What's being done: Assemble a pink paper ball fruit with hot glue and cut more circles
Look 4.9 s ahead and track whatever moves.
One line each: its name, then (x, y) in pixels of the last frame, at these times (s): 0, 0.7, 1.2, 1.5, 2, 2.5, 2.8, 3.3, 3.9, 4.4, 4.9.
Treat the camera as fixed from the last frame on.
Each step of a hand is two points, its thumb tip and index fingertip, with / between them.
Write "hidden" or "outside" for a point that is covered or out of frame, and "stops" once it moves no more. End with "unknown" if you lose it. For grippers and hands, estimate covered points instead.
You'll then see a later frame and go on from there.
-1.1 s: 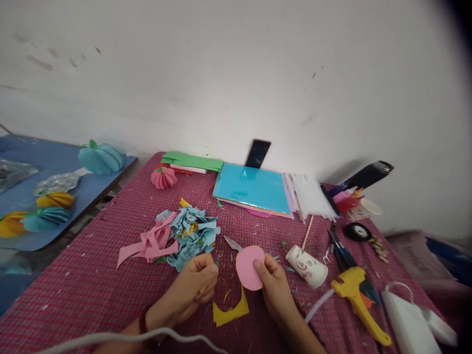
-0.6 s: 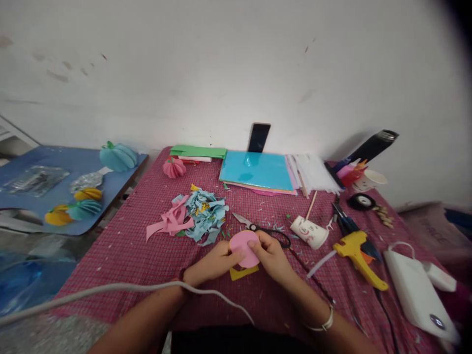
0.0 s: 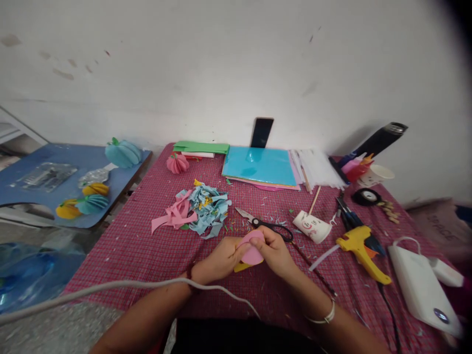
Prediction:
stack of pink and yellow paper circles: (251, 247) (249, 248) (250, 233) (244, 239) (243, 232) (251, 241) (249, 245) (247, 246) (246, 247) (248, 232) (241, 231)
left hand: (252, 244)/(247, 258) (250, 247)/(245, 255) (221, 221)/(221, 237) (247, 245)/(245, 232) (242, 232)/(238, 233) (233, 221)/(235, 232) (249, 247)/(244, 244) (246, 243)/(236, 247) (238, 232)/(242, 244) (253, 249)/(249, 240) (241, 231)/(236, 246)
right hand: (251, 239)/(253, 245) (249, 241)/(253, 247) (251, 233)/(250, 232) (247, 239)/(246, 239) (246, 235)/(250, 237) (252, 241)/(253, 240) (247, 246)/(255, 249) (245, 244)/(252, 250) (245, 244)/(249, 248) (252, 232)/(255, 238) (257, 234)/(254, 234)

